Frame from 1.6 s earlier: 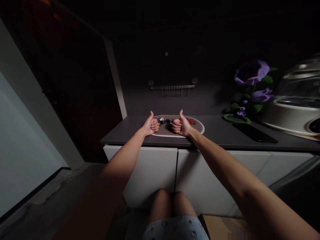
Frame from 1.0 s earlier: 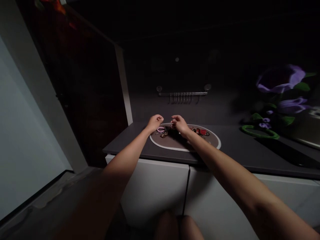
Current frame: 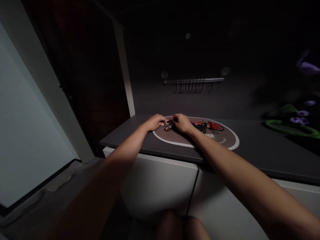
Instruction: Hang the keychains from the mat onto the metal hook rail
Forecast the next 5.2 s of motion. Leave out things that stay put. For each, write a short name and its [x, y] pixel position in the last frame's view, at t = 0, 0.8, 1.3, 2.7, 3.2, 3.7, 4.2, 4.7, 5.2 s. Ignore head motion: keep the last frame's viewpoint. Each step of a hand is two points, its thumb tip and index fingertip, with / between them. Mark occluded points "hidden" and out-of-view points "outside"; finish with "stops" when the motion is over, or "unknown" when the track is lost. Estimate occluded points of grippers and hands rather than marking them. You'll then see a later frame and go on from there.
small silver key set: [167, 123] [168, 120] [168, 118] [176, 92] [175, 94] stops
left hand: [164, 124]/[168, 125] [167, 118]/[167, 118] [169, 115]/[168, 115] [166, 117]/[168, 120] [166, 117]/[168, 119] [165, 117]/[167, 119] [164, 115]/[166, 117] [165, 120]/[166, 118] [164, 117]/[163, 119]
right hand: [174, 121]/[171, 121] [171, 121]/[168, 120] [170, 116]/[169, 117] [180, 85]/[180, 88] [180, 88]/[179, 89] [179, 94]/[179, 93] [179, 101]/[181, 99] [175, 120]/[173, 118] [175, 119]/[172, 118]

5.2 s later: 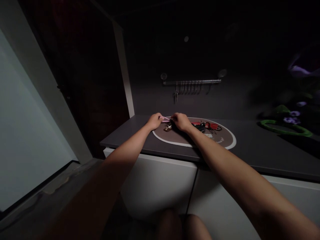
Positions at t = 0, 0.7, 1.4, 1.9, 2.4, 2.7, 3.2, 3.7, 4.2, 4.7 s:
keychain with pink loop strap: [166, 120] [164, 115] [164, 110] [164, 111] [164, 111] [163, 111] [169, 119] [169, 118] [168, 118] [169, 115]
left hand: [163, 118]/[163, 120] [158, 107]/[158, 109] [155, 104]/[154, 105] [157, 105]/[156, 107] [157, 106]/[159, 107] [156, 107]/[156, 107] [168, 110]/[167, 109] [167, 111]/[168, 111] [167, 109]/[167, 109] [166, 108]/[166, 108]
right hand: [174, 119]/[171, 119] [172, 118]/[170, 117] [169, 115]/[171, 108] [173, 112]/[171, 111] [168, 115]/[167, 114] [170, 112]/[170, 112] [171, 110]/[170, 111] [171, 109]/[169, 110] [169, 110]/[170, 110] [173, 107]/[175, 108]

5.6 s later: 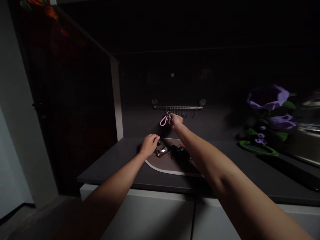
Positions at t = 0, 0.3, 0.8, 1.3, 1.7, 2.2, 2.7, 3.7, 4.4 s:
black-headed key on ring: hidden hidden [158, 144] [158, 144] [158, 144] [157, 143] [157, 143] [164, 137] [165, 141]
left hand: [159, 137]/[160, 140] [158, 137]/[159, 139] [156, 136]/[158, 139] [156, 134]/[158, 134] [157, 139]/[158, 137] [158, 142]/[159, 142] [157, 143]/[158, 142] [163, 135]/[161, 133] [165, 136]/[164, 135]
right hand: [171, 114]/[171, 114] [171, 114]/[171, 114] [171, 117]/[171, 117] [172, 125]/[173, 122] [170, 138]/[168, 135] [168, 139]/[164, 136] [167, 141]/[164, 140] [165, 138]/[164, 137] [166, 135]/[165, 136]

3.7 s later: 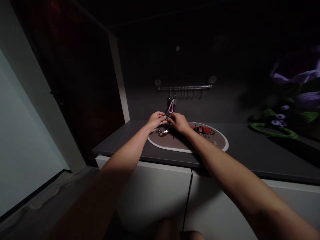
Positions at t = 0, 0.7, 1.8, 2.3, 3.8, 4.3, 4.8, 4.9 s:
black-headed key on ring: [167, 118] [168, 122] [177, 104] [177, 101] stops
left hand: [167, 117]/[164, 115] [168, 117]/[168, 117] [168, 117]/[168, 119] [166, 118]/[167, 120] [162, 116]/[163, 118] [162, 123]/[163, 122] [158, 129]/[163, 129] [158, 130]/[163, 129]
right hand: [168, 119]/[168, 119] [169, 116]/[169, 117] [178, 101]/[180, 103] [179, 95]/[179, 95] [179, 102]/[180, 100] [172, 115]/[172, 113] [172, 124]/[169, 123] [172, 125]/[169, 124]

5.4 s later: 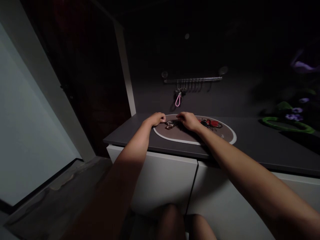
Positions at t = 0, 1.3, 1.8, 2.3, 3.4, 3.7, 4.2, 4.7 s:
bunch of metal keys: [169, 123] [174, 114] [176, 111] [178, 116] [185, 111] [190, 99] [186, 92] [187, 95]
left hand: [164, 121]/[165, 122] [173, 109]/[171, 110] [172, 108]/[170, 110] [176, 112]/[176, 112] [177, 112]/[177, 113] [175, 114]/[175, 116] stops
right hand: [179, 118]/[176, 117] [174, 114]/[176, 113] [180, 110]/[177, 110] [179, 110]/[176, 110] [186, 104]/[187, 107] [193, 93]/[193, 94] [190, 86]/[189, 87] [191, 89]/[190, 90]

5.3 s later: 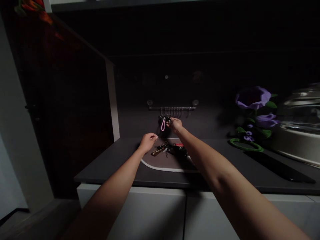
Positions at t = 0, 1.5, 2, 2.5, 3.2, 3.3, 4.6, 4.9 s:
dark key bunch: hidden [163, 145] [163, 143] [161, 141] [162, 142] [163, 142] [172, 121] [172, 119]
left hand: [158, 137]/[158, 139] [161, 146]/[161, 146] [161, 142]/[161, 142] [162, 137]/[161, 137] [162, 137]/[161, 136] [163, 137]/[161, 136] [162, 141]/[163, 143] [162, 141]/[162, 143]
right hand: [170, 119]/[170, 118] [167, 143]/[164, 142] [166, 143]/[163, 143] [164, 139]/[162, 138] [163, 137]/[163, 138] [163, 137]/[164, 138] [173, 117]/[173, 118] [172, 115]/[172, 115]

